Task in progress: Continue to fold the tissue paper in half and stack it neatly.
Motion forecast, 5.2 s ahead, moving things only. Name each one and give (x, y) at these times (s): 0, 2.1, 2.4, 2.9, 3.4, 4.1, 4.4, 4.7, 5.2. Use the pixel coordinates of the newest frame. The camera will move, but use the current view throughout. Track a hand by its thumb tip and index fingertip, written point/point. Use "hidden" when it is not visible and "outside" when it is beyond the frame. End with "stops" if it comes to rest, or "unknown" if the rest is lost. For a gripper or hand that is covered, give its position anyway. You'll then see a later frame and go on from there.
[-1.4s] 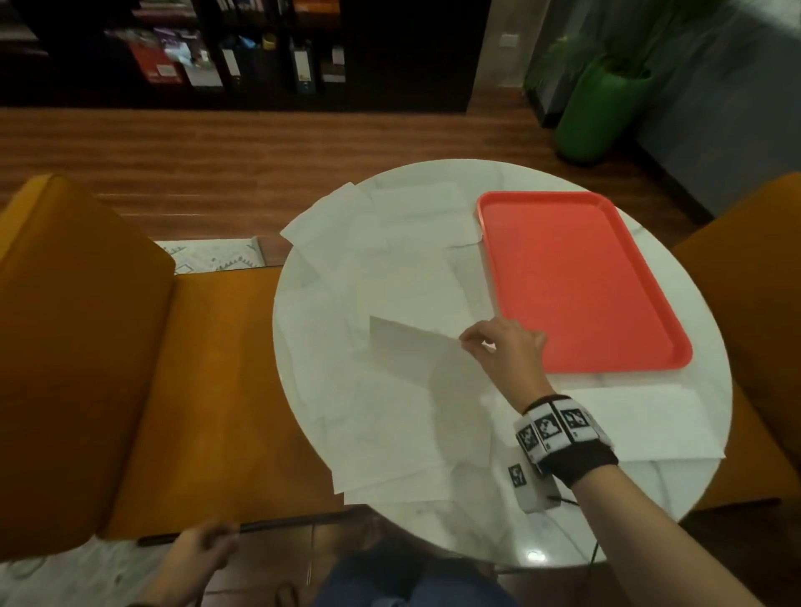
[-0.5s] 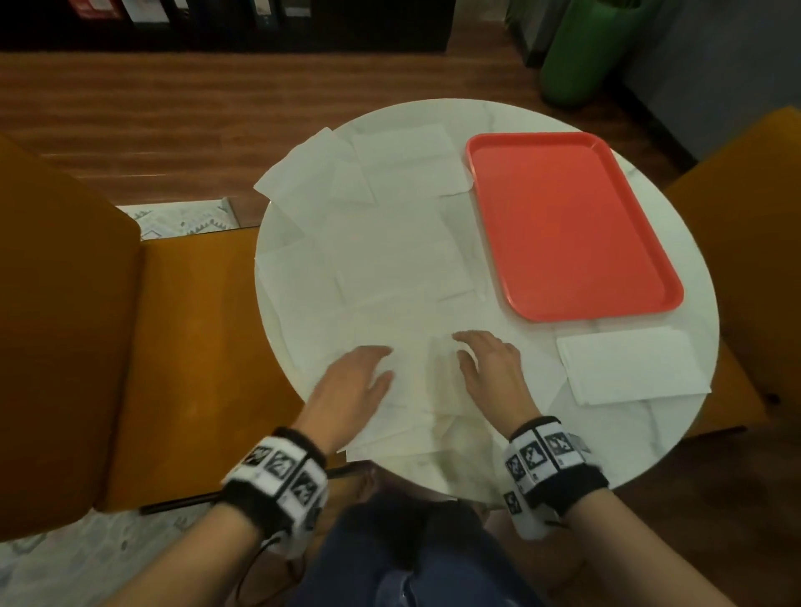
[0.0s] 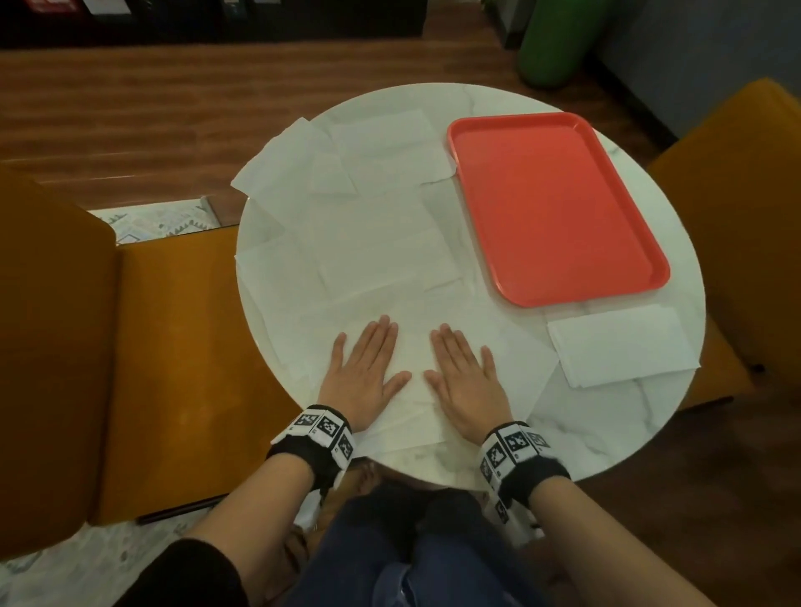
white tissue sheet: (413, 323) hidden hidden (632, 347) stops
white tissue sheet: hidden (376, 359) (376, 359) (376, 359) (386, 329) (407, 262) (411, 327) (411, 370) (428, 334)

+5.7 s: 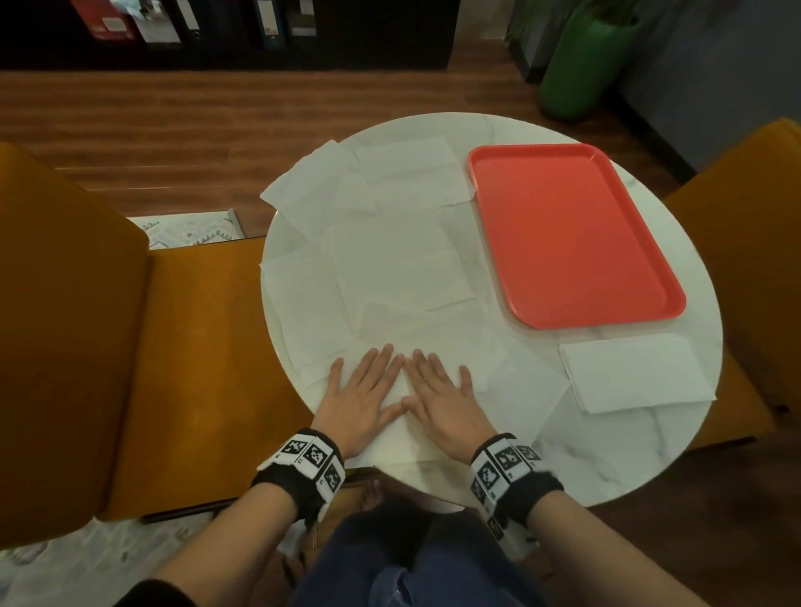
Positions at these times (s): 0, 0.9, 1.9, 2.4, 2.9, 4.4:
white tissue sheet: (419, 340) (435, 336) hidden hidden (637, 372) (637, 372)
white tissue sheet: (519, 394) (519, 394) (519, 394) (519, 394) hidden (420, 380)
left hand: (407, 402)/(398, 356) (422, 380)/(426, 342) unknown
right hand: (405, 398)/(408, 359) (474, 365)/(469, 366) unknown

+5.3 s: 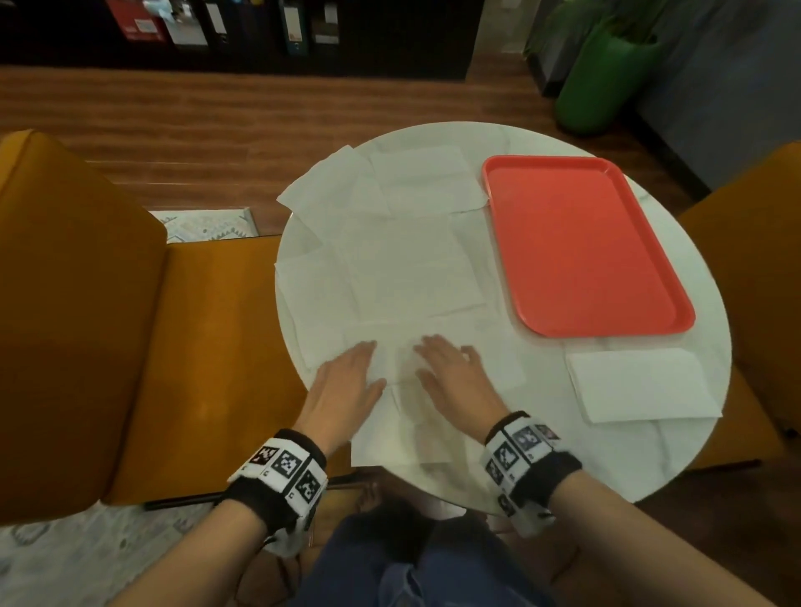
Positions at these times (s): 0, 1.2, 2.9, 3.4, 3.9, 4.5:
white tissue sheet: (407, 350) (415, 351) hidden (660, 382) stops
white tissue sheet: hidden hidden (424, 362) (429, 372) (454, 298) (412, 274)
left hand: (389, 375)/(374, 335) (400, 382)/(389, 359) unknown
right hand: (422, 369)/(417, 340) (466, 358)/(461, 360) unknown

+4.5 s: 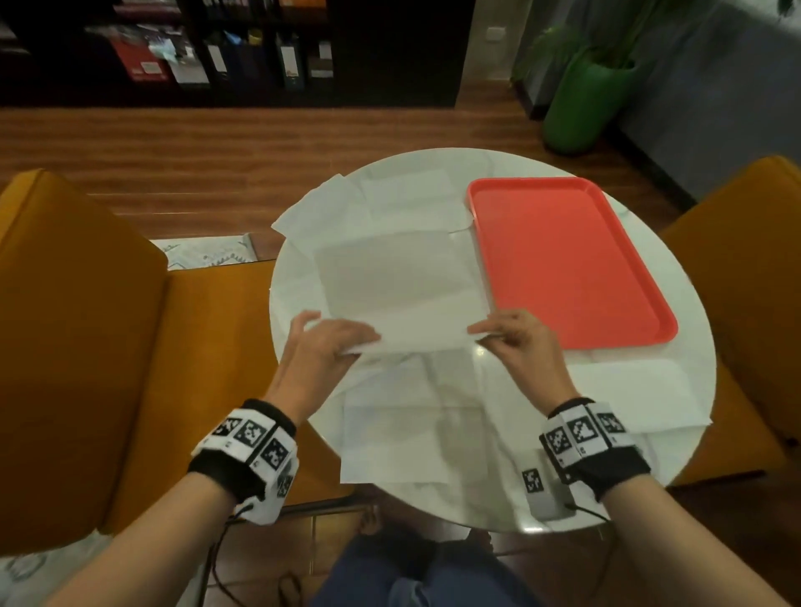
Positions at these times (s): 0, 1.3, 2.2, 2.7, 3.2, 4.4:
white tissue sheet: (400, 294) (401, 353) (406, 353) (466, 352) (640, 366) (629, 392)
left hand: (359, 351)/(378, 330) (387, 413)/(379, 368) (388, 391)/(382, 361) (441, 341)/(452, 339) (342, 391)/(345, 370) unknown
right hand: (480, 340)/(472, 328) (408, 378)/(401, 354) (455, 370)/(450, 369) (503, 343)/(503, 328) (696, 393)/(691, 391) unknown

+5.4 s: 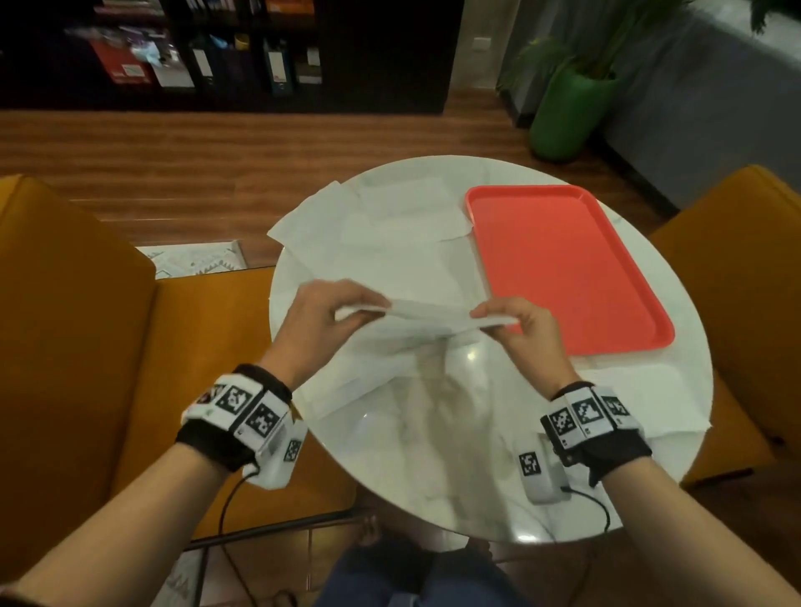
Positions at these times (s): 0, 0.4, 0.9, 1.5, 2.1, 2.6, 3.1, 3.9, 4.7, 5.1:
white tissue sheet: (425, 319) (419, 380) (413, 349) (407, 351) (409, 354) (453, 352) (561, 368) hidden (639, 389) (639, 389)
left hand: (384, 312)/(388, 302) (370, 399)/(380, 391) (363, 351)/(349, 314) (384, 403)/(378, 363) (390, 399)/(381, 363) (429, 349)/(438, 342) (552, 347)/(553, 364) unknown
right hand: (480, 326)/(474, 315) (466, 397)/(459, 389) (453, 340)/(458, 345) (412, 402)/(403, 371) (464, 370)/(463, 372) (484, 351)/(486, 349) (631, 352)/(621, 346) unknown

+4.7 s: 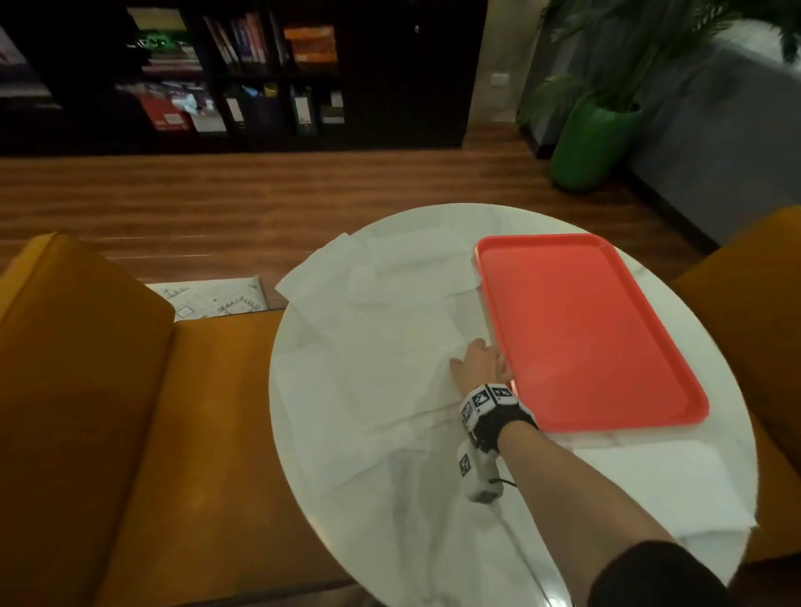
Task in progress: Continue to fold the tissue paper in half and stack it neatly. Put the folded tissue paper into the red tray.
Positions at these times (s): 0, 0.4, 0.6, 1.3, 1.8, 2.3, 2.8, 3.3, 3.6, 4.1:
white tissue sheet: (403, 357) (406, 360) (407, 361) (412, 367) (447, 404) (441, 460) (448, 422) (443, 413) (444, 412) (437, 421)

